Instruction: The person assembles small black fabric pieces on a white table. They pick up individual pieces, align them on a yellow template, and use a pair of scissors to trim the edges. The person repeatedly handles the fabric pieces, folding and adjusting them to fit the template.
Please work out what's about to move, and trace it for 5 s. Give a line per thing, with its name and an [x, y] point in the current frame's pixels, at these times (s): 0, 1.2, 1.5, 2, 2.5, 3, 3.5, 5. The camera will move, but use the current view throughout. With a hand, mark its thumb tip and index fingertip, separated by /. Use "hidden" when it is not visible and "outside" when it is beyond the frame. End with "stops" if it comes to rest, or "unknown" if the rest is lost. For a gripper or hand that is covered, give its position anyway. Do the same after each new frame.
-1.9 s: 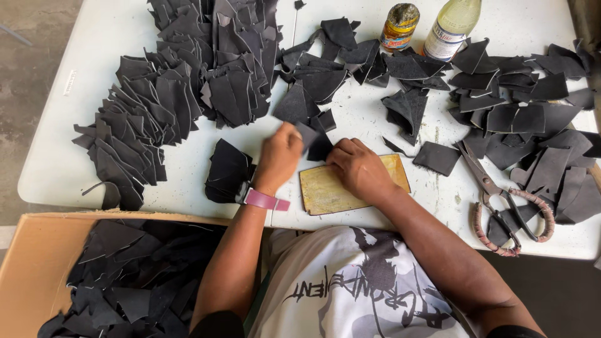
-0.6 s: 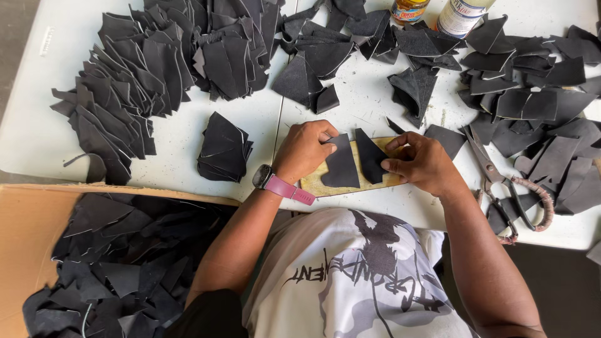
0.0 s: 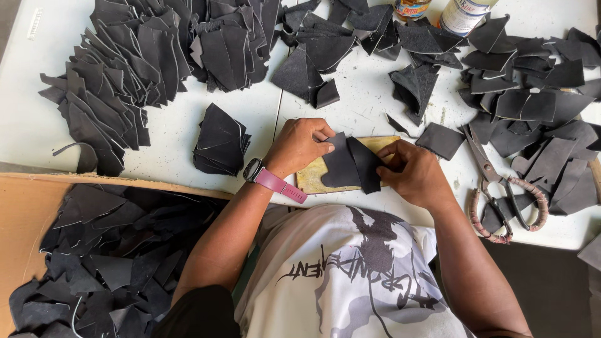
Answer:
notched black fabric piece: [338, 162] [339, 153] [347, 145] [355, 141] [354, 140] [358, 142] [352, 135] [346, 133]
triangular black fabric piece: [365, 165] [373, 164] [374, 163] [420, 162] [347, 172] [348, 172] [340, 179] [332, 170]
left hand: [331, 147]/[330, 135] [340, 187]/[337, 154] [318, 170]/[341, 151] [327, 154]/[343, 134] [335, 164]/[336, 158] [332, 163]/[333, 157] [327, 168]/[328, 164] [318, 160]/[320, 156]
right hand: [381, 172]/[385, 159] [384, 175]/[389, 165] [386, 187]/[391, 173] [440, 170]/[442, 166] [372, 207]/[375, 196] [385, 178]/[383, 146] [374, 153]/[372, 128] [381, 164]/[377, 139]

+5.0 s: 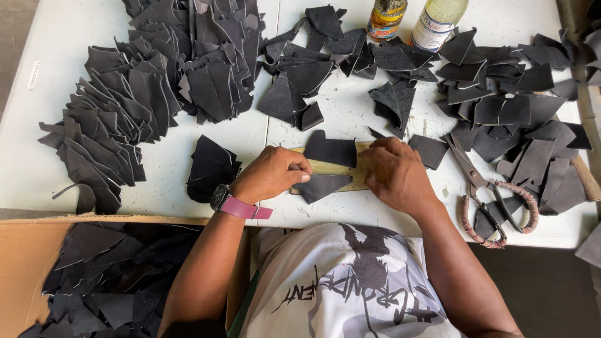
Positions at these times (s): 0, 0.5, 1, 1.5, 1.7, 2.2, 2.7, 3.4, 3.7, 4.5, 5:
triangular black fabric piece: [320, 187] [328, 187] [329, 177] [327, 175] [327, 177] [326, 170] stops
left hand: [306, 178]/[308, 174] [313, 177]/[313, 174] [317, 168]/[317, 164] [292, 171]/[305, 146] [291, 178]/[308, 166] [291, 157]/[283, 135] [318, 180]/[311, 147] [256, 143]/[253, 117] [255, 143]/[255, 118] [305, 182]/[299, 134] [306, 178]/[296, 136]
right hand: [368, 177]/[361, 153] [353, 170]/[355, 133] [361, 172]/[354, 160] [357, 173]/[353, 147] [356, 174]/[353, 148] [399, 141]/[387, 127] [399, 139]/[389, 129] [430, 131]/[420, 123] [431, 131]/[420, 124] [427, 132]/[416, 126] [395, 145]/[397, 129]

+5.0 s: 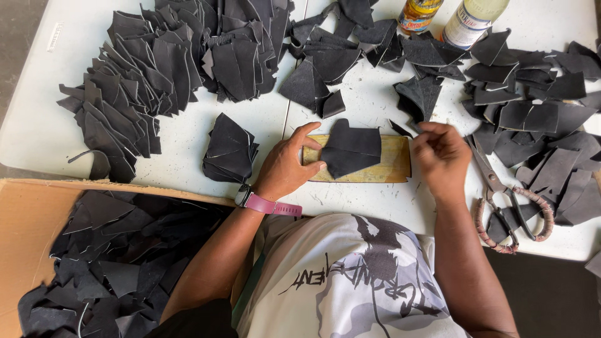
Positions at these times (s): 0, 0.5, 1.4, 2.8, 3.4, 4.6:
yellow rectangular template: [357, 160] [357, 160] [357, 160] [364, 162] [370, 160] [370, 161]
left hand: [323, 166]/[317, 122] [323, 163]/[319, 123] [314, 153]/[307, 123] [335, 161]/[324, 152] [335, 170]/[335, 152] [344, 153]/[337, 132]
right hand: [417, 141]/[421, 124] [386, 172]/[393, 128] [423, 135]/[429, 123] [380, 197]/[384, 183] [395, 195]/[396, 172] [386, 194]/[392, 166]

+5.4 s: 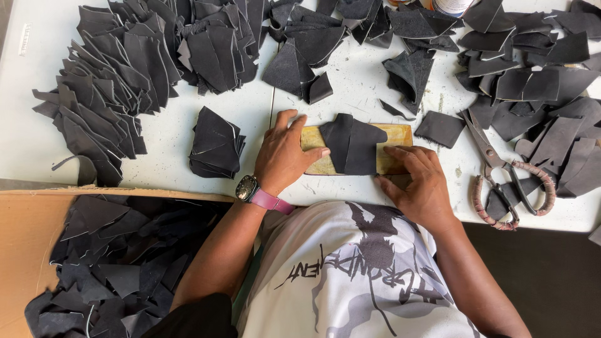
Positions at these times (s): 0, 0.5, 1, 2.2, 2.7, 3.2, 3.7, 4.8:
notched black fabric piece: [363, 147] [363, 147] [364, 147] [359, 140] stops
triangular black fabric piece: [336, 141] [336, 141] [335, 144] [330, 139] [327, 133] [327, 133] [335, 136] [330, 134]
yellow rectangular template: [357, 150] [358, 149] [355, 147] [349, 145] [347, 143] [347, 142] [356, 145] [349, 144]
left hand: [326, 152]/[305, 119] [332, 130]/[329, 120] [326, 145]/[317, 112] [324, 142]/[319, 122] [320, 136]/[315, 119] [319, 135]/[315, 118] [325, 138]/[322, 119] [321, 135]/[319, 120]
right hand: [380, 181]/[389, 149] [386, 177]/[392, 149] [407, 176]/[417, 141] [369, 173]/[401, 125] [394, 150]/[405, 127] [396, 152]/[401, 138] [404, 156]/[407, 139] [377, 171]/[378, 148]

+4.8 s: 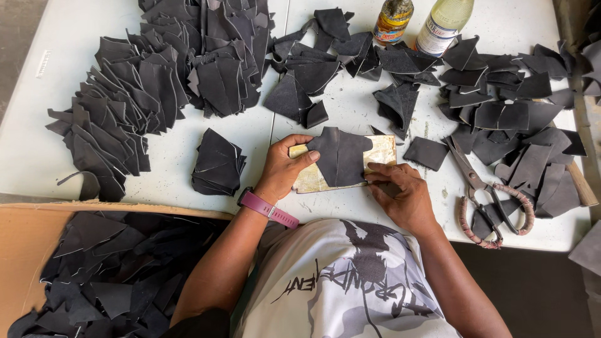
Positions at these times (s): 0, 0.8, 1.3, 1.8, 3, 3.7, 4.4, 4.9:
right hand: [370, 189]/[370, 167] [370, 187]/[371, 165] [368, 184]/[371, 159] [376, 175]/[381, 158] [387, 170]/[390, 156] [372, 184]/[382, 152] [375, 176]/[392, 151] [369, 189]/[381, 154]

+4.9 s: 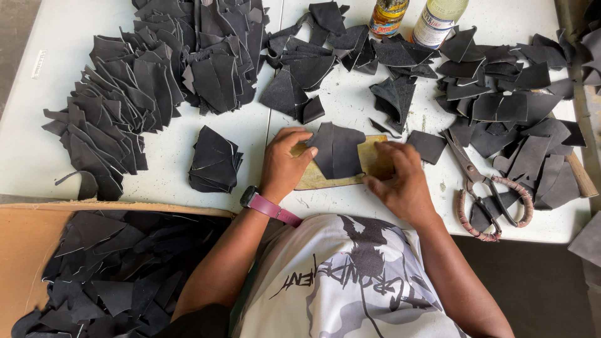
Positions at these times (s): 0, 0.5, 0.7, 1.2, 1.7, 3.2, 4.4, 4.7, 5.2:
notched black fabric piece: [347, 151] [351, 163] [352, 163] [353, 162] [352, 164] [345, 148] [349, 152] [362, 150] [368, 154]
triangular black fabric piece: [322, 148] [325, 159] [326, 159] [327, 159] [326, 161] [317, 147] [325, 143] [336, 137] [340, 145]
left hand: [313, 148]/[309, 133] [315, 155]/[312, 140] [317, 155]/[311, 144] [318, 156]/[310, 146] [316, 158]/[310, 150] [252, 119]/[265, 109] [328, 156]/[313, 128] [340, 152]/[330, 123] [342, 147]/[341, 132]
right hand: [367, 181]/[379, 145] [365, 192]/[375, 151] [364, 193]/[374, 151] [364, 194]/[373, 152] [365, 196]/[374, 154] [419, 156]/[421, 146] [396, 162]/[404, 143] [393, 163]/[404, 141] [364, 165]/[375, 131]

